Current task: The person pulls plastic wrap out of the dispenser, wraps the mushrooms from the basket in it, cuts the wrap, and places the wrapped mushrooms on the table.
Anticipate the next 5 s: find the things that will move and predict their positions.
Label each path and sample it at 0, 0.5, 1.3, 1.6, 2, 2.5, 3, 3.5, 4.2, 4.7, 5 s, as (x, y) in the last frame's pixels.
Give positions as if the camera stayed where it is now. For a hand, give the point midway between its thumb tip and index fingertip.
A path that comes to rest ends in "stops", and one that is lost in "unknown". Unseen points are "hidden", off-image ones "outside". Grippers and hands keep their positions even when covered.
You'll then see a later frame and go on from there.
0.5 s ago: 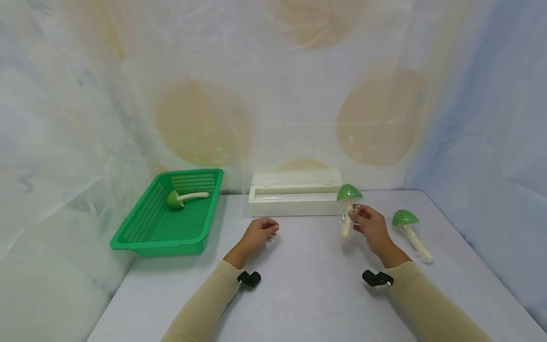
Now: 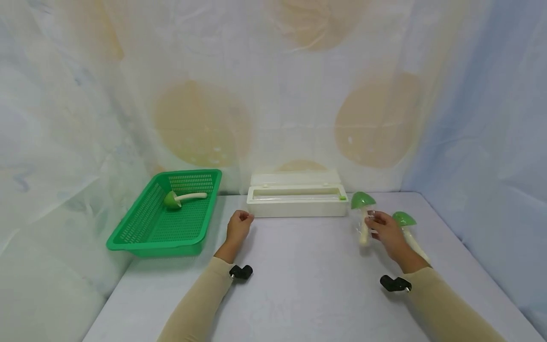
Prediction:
green-capped toy mushroom: (363, 216) (377, 225) (380, 233) (373, 230) (351, 226) stops
sheet of clear plastic wrap: (363, 219) (375, 227) (379, 234) (374, 233) (352, 229) stops
small green slide cutter: (343, 199) (343, 199) (343, 199) (343, 199) (343, 199) (341, 197) (339, 196) (304, 199) (255, 200) stops
left hand: (256, 216) (252, 207) (252, 199) stops
right hand: (371, 216) (384, 223) (392, 235) (389, 227) (372, 208) (344, 197) (342, 198) (306, 200) (262, 201) (254, 203) (265, 204)

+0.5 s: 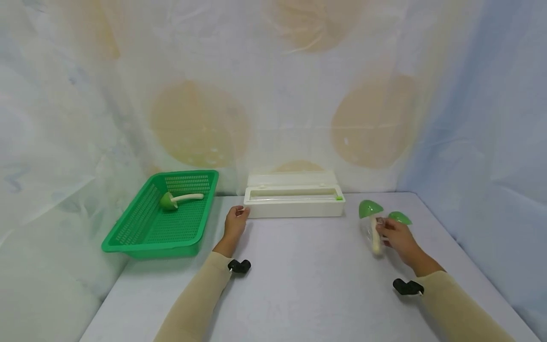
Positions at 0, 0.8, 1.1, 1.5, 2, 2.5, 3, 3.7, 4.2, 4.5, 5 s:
green-capped toy mushroom: (373, 224) (376, 232) (370, 230) (348, 226) stops
sheet of clear plastic wrap: (372, 227) (376, 234) (370, 232) (350, 229) (350, 229) (350, 229) (350, 229) (350, 229) (350, 229) (350, 229) hidden
small green slide cutter: (339, 199) (339, 199) (339, 199) (339, 199) (338, 197) (336, 197) (301, 200) (252, 201) stops
left hand: (250, 208) (249, 200) (250, 199) (251, 200) (250, 200) (250, 200) (251, 201) (252, 201) (250, 202) (250, 200) (260, 197)
right hand: (381, 223) (388, 234) (385, 227) (368, 208) (341, 197) (339, 198) (303, 201) (259, 202) (251, 204) (262, 204) (324, 197)

